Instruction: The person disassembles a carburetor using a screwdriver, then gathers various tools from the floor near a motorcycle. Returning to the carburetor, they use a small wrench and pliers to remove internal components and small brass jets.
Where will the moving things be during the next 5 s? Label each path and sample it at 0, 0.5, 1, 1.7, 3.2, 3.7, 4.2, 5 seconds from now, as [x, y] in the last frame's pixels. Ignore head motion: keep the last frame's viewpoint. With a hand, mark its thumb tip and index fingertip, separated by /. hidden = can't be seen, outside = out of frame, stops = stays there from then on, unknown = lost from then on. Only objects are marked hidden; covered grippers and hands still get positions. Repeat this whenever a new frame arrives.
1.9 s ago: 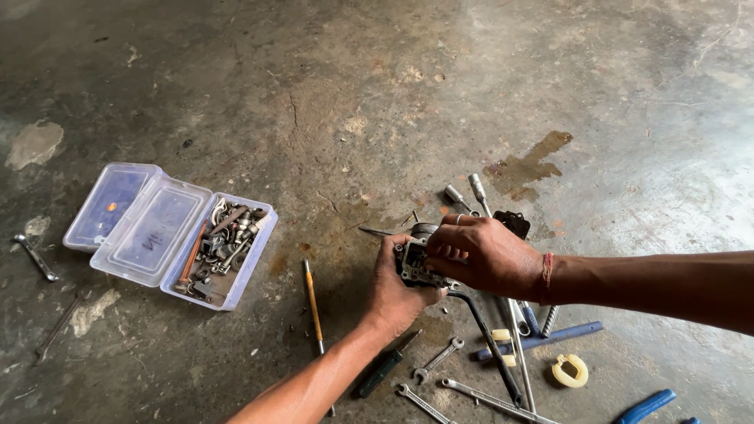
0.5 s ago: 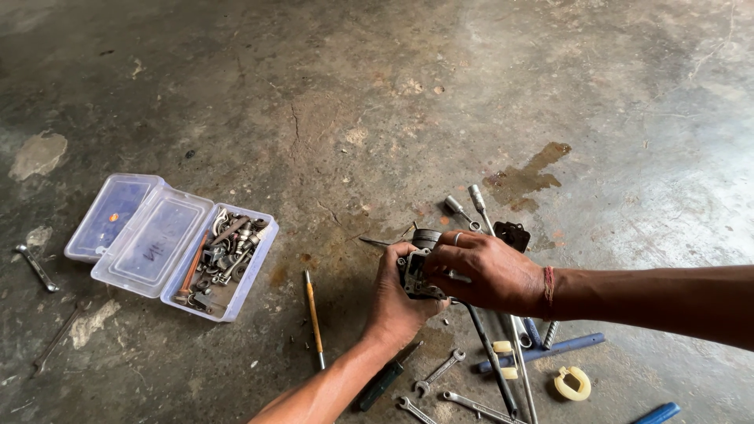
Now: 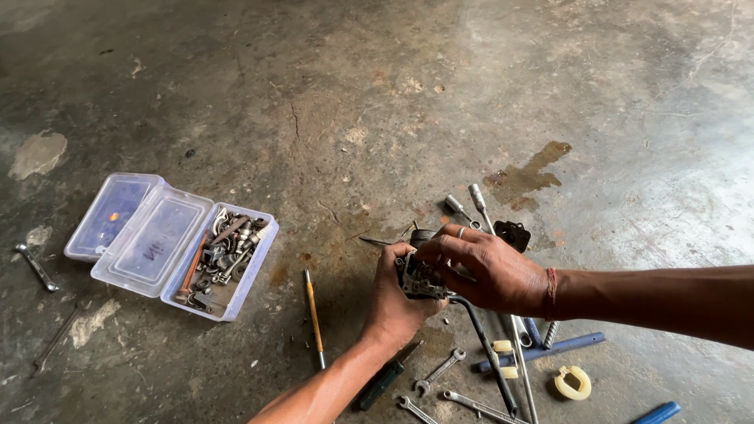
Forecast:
carburetor body with black hose: [421, 273] [420, 276] [422, 282] [422, 275] [423, 303] [421, 303] [419, 301] [413, 295]
small brass jet: hidden [432, 267] [434, 279] [439, 269] [453, 297] [453, 300] stops
left hand: [446, 302]/[414, 254] [441, 308]/[409, 258] [442, 315]/[413, 266] [443, 308]/[409, 259] [428, 340]/[408, 288] [428, 339]/[405, 286] [426, 337]/[402, 286] [426, 331]/[398, 282]
right hand: [437, 276]/[421, 256] [445, 265]/[436, 254] [448, 280]/[440, 272] [452, 272]/[448, 265] [460, 299]/[453, 294] [460, 299]/[452, 301] [458, 299]/[447, 302] [457, 300]/[444, 302]

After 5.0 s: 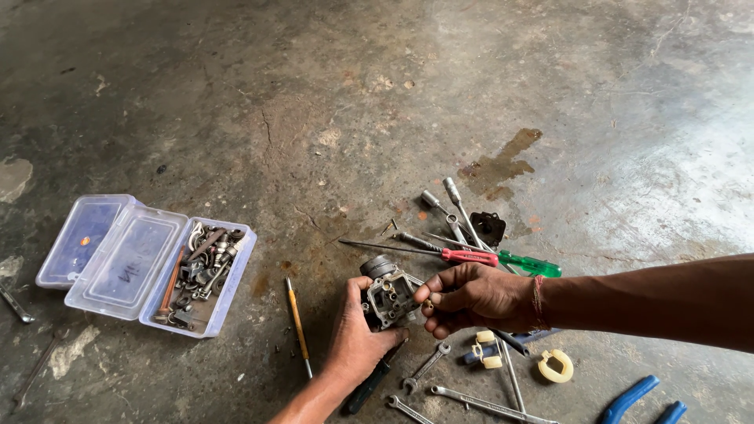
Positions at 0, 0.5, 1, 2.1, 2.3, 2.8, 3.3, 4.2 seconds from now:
small brass jet: [428, 305] [427, 304] [424, 301] [413, 296] stops
right hand: [432, 299]/[420, 302] [432, 298]/[419, 301] [431, 293]/[418, 296] [429, 291]/[419, 285] [429, 291]/[419, 284] [427, 290]/[417, 284] [428, 287]/[417, 285] [422, 283]/[422, 297]

